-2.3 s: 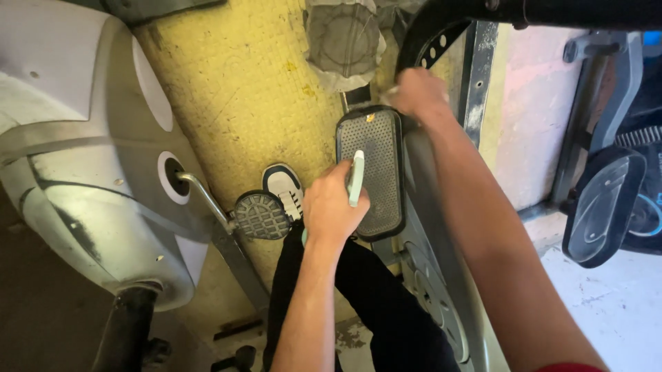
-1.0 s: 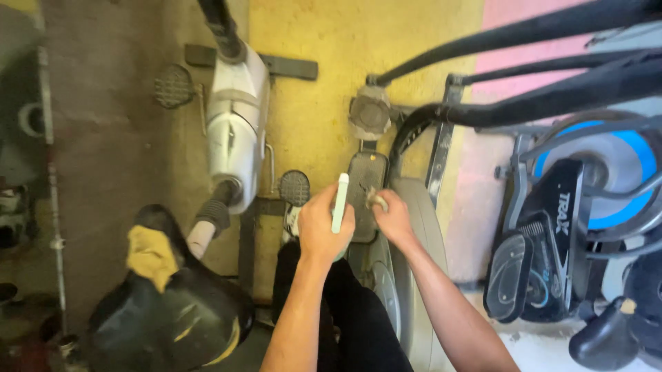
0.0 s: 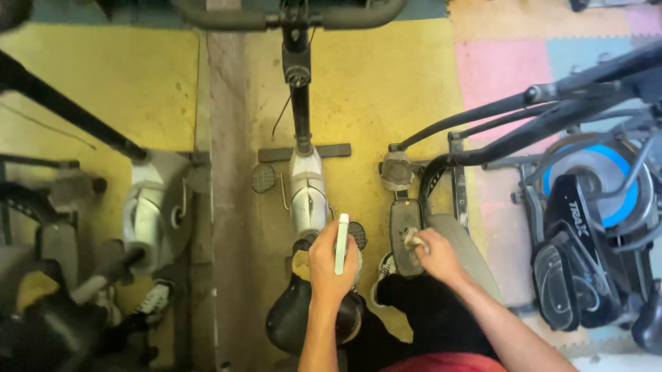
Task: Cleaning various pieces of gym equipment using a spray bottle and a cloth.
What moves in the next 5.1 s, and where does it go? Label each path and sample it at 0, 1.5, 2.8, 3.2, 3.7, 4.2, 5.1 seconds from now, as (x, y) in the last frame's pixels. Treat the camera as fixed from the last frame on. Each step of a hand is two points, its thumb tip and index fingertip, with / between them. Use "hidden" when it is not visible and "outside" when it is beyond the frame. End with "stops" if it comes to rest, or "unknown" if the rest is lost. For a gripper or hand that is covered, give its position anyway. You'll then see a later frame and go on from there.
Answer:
pale green spray bottle: (340, 251) (396, 75) (370, 95) (369, 95) (374, 99) (368, 108) (411, 96)
grey cleaning cloth: (414, 240) (438, 24) outside outside outside outside (433, 23)
left hand: (348, 236)/(345, 219) (416, 55)/(415, 9) (389, 41)/(379, 30) (385, 41)/(376, 32) (387, 47)/(364, 2) (382, 54)/(360, 8) (440, 64)/(427, 60)
right hand: (418, 245)/(414, 237) (436, 39)/outside (418, 7)/outside (415, 9)/outside (413, 15)/outside (411, 22)/outside (426, 40)/outside

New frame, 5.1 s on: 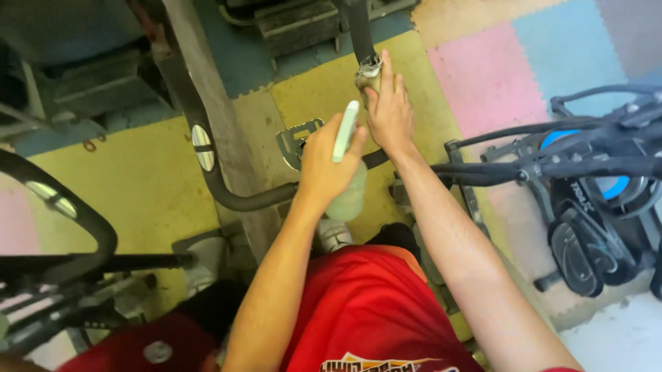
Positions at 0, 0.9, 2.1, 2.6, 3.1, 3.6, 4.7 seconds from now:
pale green spray bottle: (346, 160) (346, 171) (348, 177) (325, 207) (294, 216) (281, 217) (282, 230)
grey cleaning cloth: (368, 76) (364, 79) (392, 140) (391, 136) (379, 150) (296, 134) (362, 173)
left hand: (363, 131)/(354, 127) (360, 143)/(352, 135) (365, 157)/(362, 146) (339, 189)/(341, 178) (307, 197)/(306, 185) (297, 197)/(293, 183) (297, 217)/(297, 211)
right hand: (368, 90)/(389, 50) (366, 87)/(387, 52) (385, 143)/(376, 143) (389, 159)/(382, 129) (381, 170)/(374, 142) (317, 149)/(291, 110) (369, 180)/(358, 157)

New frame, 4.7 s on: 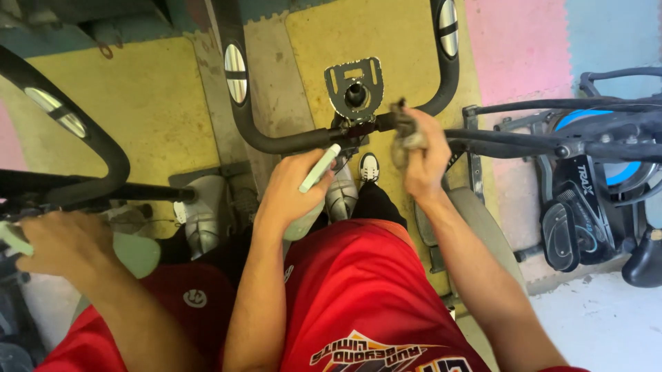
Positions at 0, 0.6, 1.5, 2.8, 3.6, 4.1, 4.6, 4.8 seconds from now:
pale green spray bottle: (312, 184) (325, 188) (326, 189) (321, 188) (317, 189) (317, 192) (313, 198) (312, 200)
grey cleaning cloth: (405, 134) (371, 137) (360, 141) (359, 160) (368, 163) (349, 168) (334, 171) hidden
left hand: (330, 172)/(330, 165) (340, 182)/(335, 178) (341, 183)/(337, 177) (330, 191)/(336, 174) (320, 192)/(323, 173) (318, 198)/(320, 174) (312, 201)/(316, 181) (311, 202)/(315, 183)
right hand: (411, 143)/(405, 115) (381, 146)/(377, 127) (358, 147)/(359, 131) (368, 170)/(357, 151) (369, 168)/(366, 154) (347, 167)/(347, 157) (328, 175)/(337, 162) (323, 180)/(331, 170)

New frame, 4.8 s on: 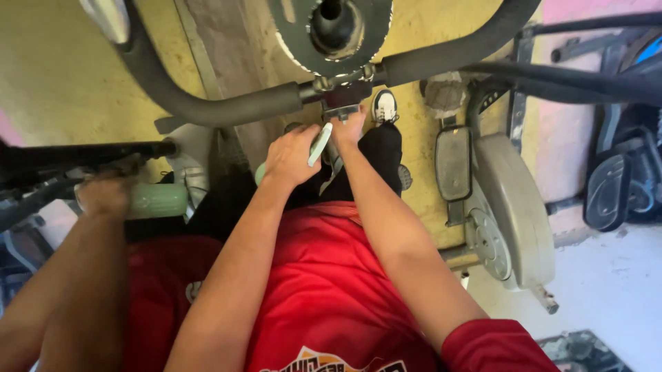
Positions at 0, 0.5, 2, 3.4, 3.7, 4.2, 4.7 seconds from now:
pale green spray bottle: (316, 153) (303, 184) (374, 177) (652, 263) outside outside outside
grey cleaning cloth: hidden hidden (447, 125) (629, 217) outside outside (622, 278)
left hand: (315, 156)/(319, 128) (315, 181)/(311, 170) (376, 179)/(386, 156) (649, 278)/outside outside outside outside
right hand: (336, 116)/(347, 103) (319, 139)/(320, 129) (448, 144)/(450, 120) (607, 229)/(635, 213) (650, 252)/outside outside (613, 282)/(628, 280)

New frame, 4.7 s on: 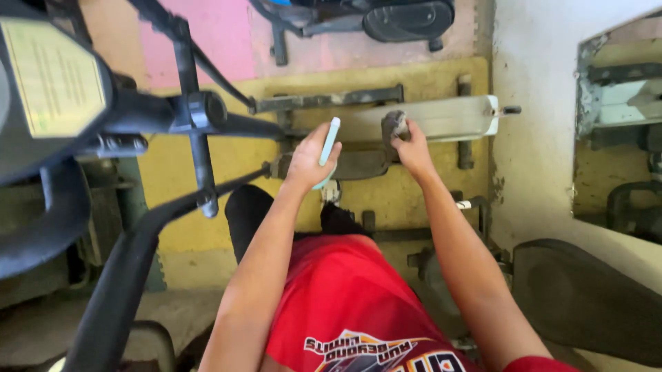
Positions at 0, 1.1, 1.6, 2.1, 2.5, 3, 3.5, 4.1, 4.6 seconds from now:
pale green spray bottle: (327, 150) (305, 153) (324, 157) (414, 148) (421, 146) (392, 149) (389, 154) (389, 156) (379, 156)
grey cleaning cloth: (394, 128) (354, 118) (370, 116) (469, 103) (461, 93) (437, 103) (428, 111) (418, 121) (377, 132)
left hand: (338, 144)/(329, 123) (315, 148)/(310, 125) (334, 152)/(332, 132) (418, 147)/(419, 129) (427, 143)/(422, 123) (395, 151)/(394, 135) (392, 154)/(389, 142) (390, 155)/(390, 142) (381, 154)/(374, 143)
right hand: (394, 139)/(399, 119) (353, 129)/(357, 107) (368, 127)/(371, 106) (470, 109)/(469, 90) (464, 98)/(461, 84) (438, 108)/(438, 95) (435, 119)/(431, 105) (413, 137)/(405, 121) (378, 148)/(368, 137)

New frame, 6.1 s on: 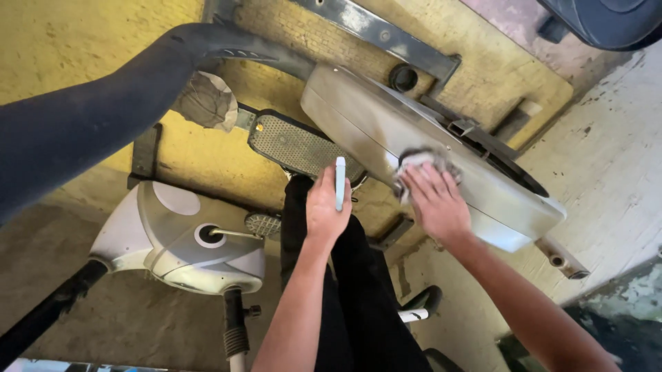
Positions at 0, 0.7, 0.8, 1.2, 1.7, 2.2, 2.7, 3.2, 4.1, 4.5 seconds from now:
pale green spray bottle: (339, 189) (337, 194) (343, 193) (397, 209) (427, 213) (439, 213) (458, 225) (431, 213) (448, 214) (482, 215)
grey cleaning cloth: (424, 173) (337, 119) (357, 132) (516, 204) (517, 192) (452, 188) (554, 207) (451, 147) (512, 171) (525, 171)
left hand: (346, 180)/(337, 163) (345, 185)/(336, 172) (349, 183)/(341, 172) (405, 203)/(402, 183) (430, 210)/(437, 189) (448, 207)/(449, 190) (458, 229)/(460, 218) (434, 212)/(445, 190) (451, 213)/(463, 187) (484, 215)/(497, 191)
right hand: (418, 207)/(402, 176) (345, 161)/(338, 146) (364, 173)/(352, 156) (505, 223)/(501, 196) (487, 201)/(512, 177) (438, 218)/(436, 194) (542, 216)/(568, 202) (416, 178)/(428, 145) (476, 177)/(495, 153) (514, 178)/(526, 167)

